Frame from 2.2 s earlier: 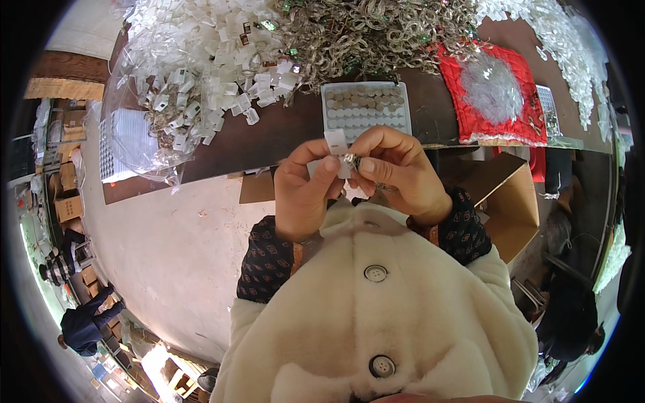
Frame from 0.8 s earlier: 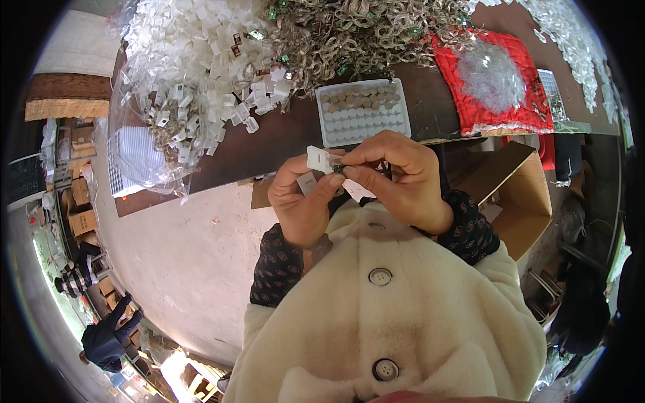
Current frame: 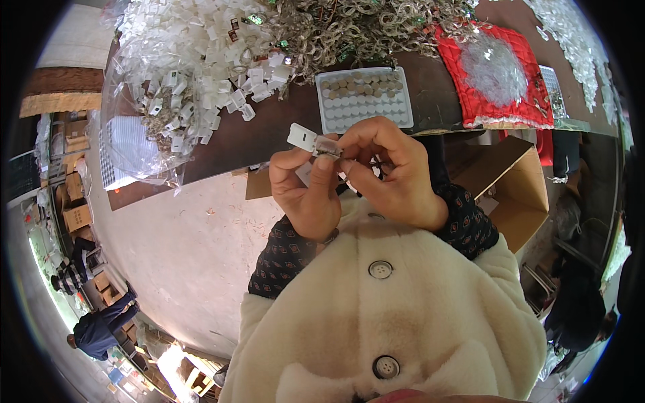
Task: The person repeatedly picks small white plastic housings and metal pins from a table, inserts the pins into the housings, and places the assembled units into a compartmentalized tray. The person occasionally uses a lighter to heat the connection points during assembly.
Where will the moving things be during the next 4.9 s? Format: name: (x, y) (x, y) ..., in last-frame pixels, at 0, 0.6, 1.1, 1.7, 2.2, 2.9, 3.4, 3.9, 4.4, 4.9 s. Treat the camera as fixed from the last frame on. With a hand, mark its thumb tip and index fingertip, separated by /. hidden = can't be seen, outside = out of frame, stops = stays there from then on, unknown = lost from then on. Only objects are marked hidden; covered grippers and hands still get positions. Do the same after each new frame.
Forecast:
white plastic hinged battery housing: (313, 142) (315, 145) (312, 139) (314, 133) (328, 128) (324, 126) (321, 126) (323, 134) (340, 154) (350, 154)
coiled LED wire string with circuit board: (375, 167) (382, 164) (366, 167) (347, 168) (349, 164) (347, 166) (343, 167) (343, 177) (357, 192) (353, 192)
left hand: (321, 161)/(302, 154) (325, 162)/(306, 159) (315, 160)/(305, 152) (309, 149)/(308, 139) (321, 147)/(320, 134) (316, 143)/(317, 133) (315, 145)/(313, 135) (317, 155)/(316, 143) (320, 155)/(335, 145) (317, 157)/(352, 144)
right hand: (345, 164)/(342, 144) (346, 159)/(349, 142) (341, 168)/(334, 146) (380, 94)/(375, 83) (351, 132)/(345, 123) (355, 119)/(342, 104) (338, 131)/(334, 123) (340, 167)/(332, 143) (352, 161)/(343, 153) (354, 165)/(345, 152)

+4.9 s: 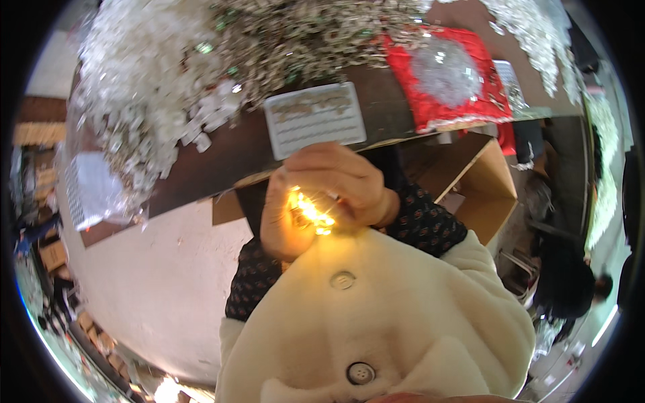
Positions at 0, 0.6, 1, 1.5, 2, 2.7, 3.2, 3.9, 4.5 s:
white plastic hinged battery housing: (303, 176) (314, 174) (323, 177) (312, 185) (297, 180) (296, 187) (298, 189) (304, 182) hidden
coiled LED wire string with circuit board: (310, 213) (325, 211) (338, 212) (328, 214) (318, 215) (322, 220) (324, 222) hidden hidden
left hand: (271, 182)/(305, 166) (293, 168)/(312, 169) (307, 179)/(311, 173) (298, 183)/(297, 176) (277, 172)/(299, 166) (282, 172)/(298, 169) (288, 174)/(301, 175) (320, 177)/(324, 164) (294, 177)/(301, 167)
right hand: (307, 187)/(296, 176) (429, 104)/(432, 96) (352, 160)/(352, 155) (327, 178)/(324, 170) (346, 103)/(357, 90) (360, 82)/(361, 72) (370, 82)/(374, 72) (373, 127)/(379, 114) (318, 176)/(299, 160)

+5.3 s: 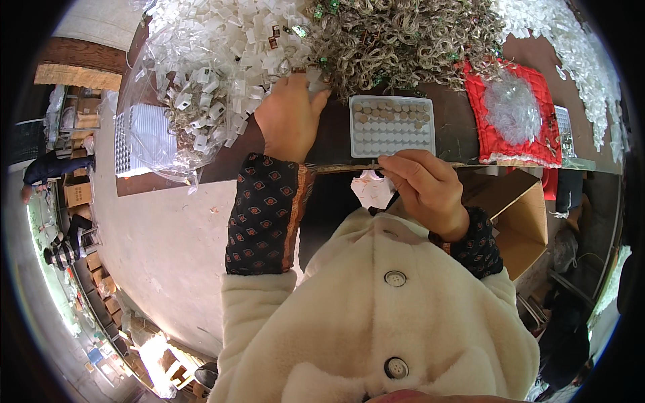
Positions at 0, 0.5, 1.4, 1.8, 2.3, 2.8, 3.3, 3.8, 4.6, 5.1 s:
white plastic hinged battery housing: hidden (297, 175) (322, 193) (319, 189) (323, 190) hidden hidden hidden hidden hidden
white plastic hinged battery housing: hidden (328, 147) (343, 164) (338, 159) (337, 158) (335, 161) (346, 163) (347, 160) (352, 155) (352, 150)
coiled LED wire string with circuit board: hidden (375, 174) (393, 187) (391, 190) (391, 184) (378, 187) (371, 199) (371, 196) (365, 197) (364, 196)
left hand: (321, 94)/(304, 83) (325, 164)/(317, 141) (347, 183)/(338, 161) (343, 183)/(330, 163) (345, 178)/(330, 166) (337, 180)/(331, 167) (340, 180)/(342, 169) (338, 176)/(341, 165) (342, 175)/(346, 160) (344, 170)/(346, 154)
right hand: (391, 172)/(386, 160) (373, 159)/(370, 144) (369, 180)/(369, 169) (360, 187)/(357, 173) (366, 180)/(361, 158) (357, 186)/(364, 167) (407, 170)/(401, 159) (416, 130)/(417, 120) (368, 172)/(363, 165) (373, 166)/(358, 155)

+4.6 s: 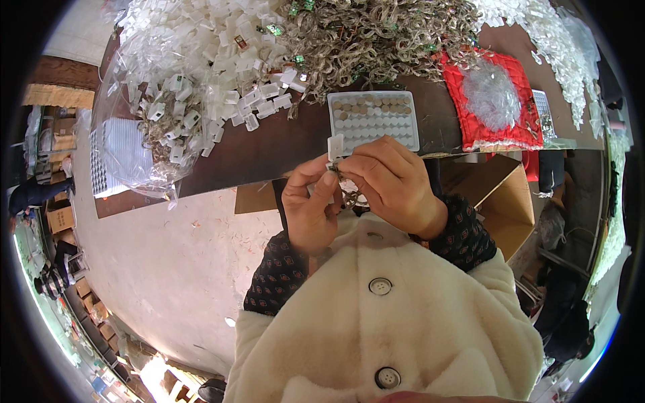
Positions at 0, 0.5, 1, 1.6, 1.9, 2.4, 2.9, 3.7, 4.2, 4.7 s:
white plastic hinged battery housing: (335, 154) (334, 149) (325, 143) (324, 147) (330, 151) (337, 158) (344, 177) (358, 179) stops
coiled LED wire string with circuit board: (352, 196) (351, 195) (345, 194) (345, 191) (344, 200) (350, 209) (359, 217) (377, 207) stops
left hand: (327, 176)/(329, 160) (328, 171)/(329, 154) (321, 166)/(323, 152) (314, 165)/(317, 151) (322, 170)/(322, 154) (320, 174)/(329, 159) (325, 173)/(348, 161) (342, 181)/(351, 170) stops
right hand: (353, 170)/(349, 163) (358, 163)/(343, 153) (345, 171)/(327, 153) (349, 142)/(345, 133) (349, 166)/(340, 156) (349, 164)/(347, 141) (356, 190)/(351, 180) (426, 151)/(433, 142) (423, 150)/(431, 143) (428, 158)/(430, 151)

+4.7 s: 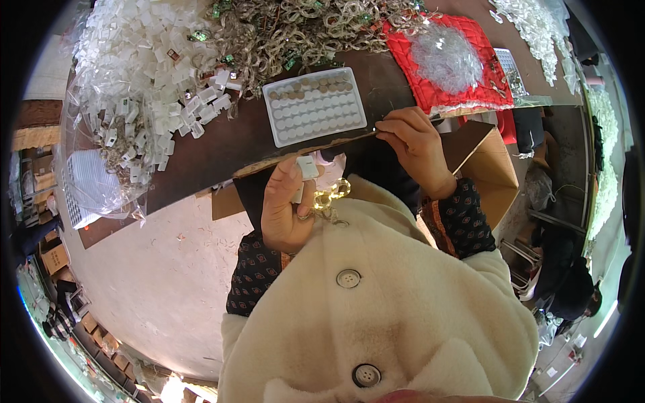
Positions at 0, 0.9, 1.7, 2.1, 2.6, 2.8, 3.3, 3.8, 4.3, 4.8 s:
white plastic hinged battery housing: (307, 167) (308, 176) (93, 129) hidden hidden hidden hidden hidden hidden hidden
white plastic hinged battery housing: hidden hidden hidden (192, 129) (288, 150) (320, 156) (310, 159) (300, 158) (309, 157) (293, 152)
coiled LED wire string with circuit board: hidden hidden hidden hidden hidden hidden hidden (376, 58) (404, 89) (350, 151)
left hand: (291, 172)/(295, 158) (292, 178)/(300, 164) (108, 131)/(100, 124) (207, 134)/(198, 136) (283, 174)/(279, 167) (317, 177)/(308, 158) (307, 172)/(305, 160) (295, 171)/(297, 158) (303, 171)/(306, 156) (295, 172)/(290, 147)
right hand: (383, 133)/(383, 125) (316, 174)/(308, 161) (330, 161)/(323, 143) (330, 158)/(319, 147) (301, 164)/(297, 142) (321, 153)/(321, 146) (371, 74)/(369, 67) (359, 59)/(363, 53) (394, 91)/(390, 67) (326, 153)/(323, 132)

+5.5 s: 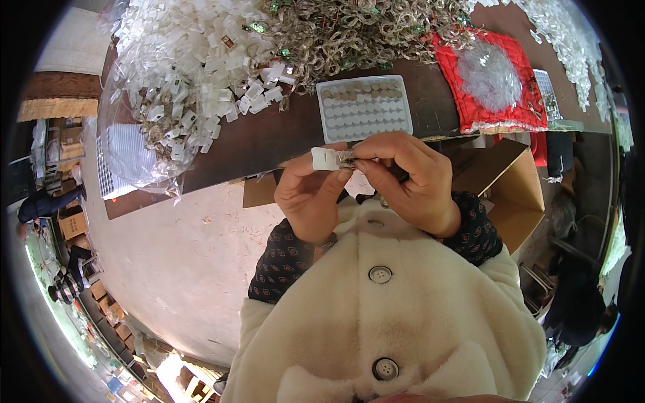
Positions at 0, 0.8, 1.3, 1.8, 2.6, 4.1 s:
white plastic hinged battery housing: (332, 159) (316, 151) (320, 151) (296, 141) (312, 134) (313, 132)
coiled LED wire string with circuit board: (388, 166) (381, 179) (377, 186) (341, 163) (338, 177) (334, 177)
left hand: (344, 175)/(328, 157) (327, 172)/(309, 164) (328, 173)/(310, 163) (300, 158)/(294, 146) (301, 151)/(305, 139) (303, 150)/(309, 140)
right hand: (365, 165)/(363, 152) (350, 176)/(340, 157) (351, 167)/(352, 146) (375, 126)/(373, 115) (354, 102)/(350, 93) (332, 135)/(327, 127)

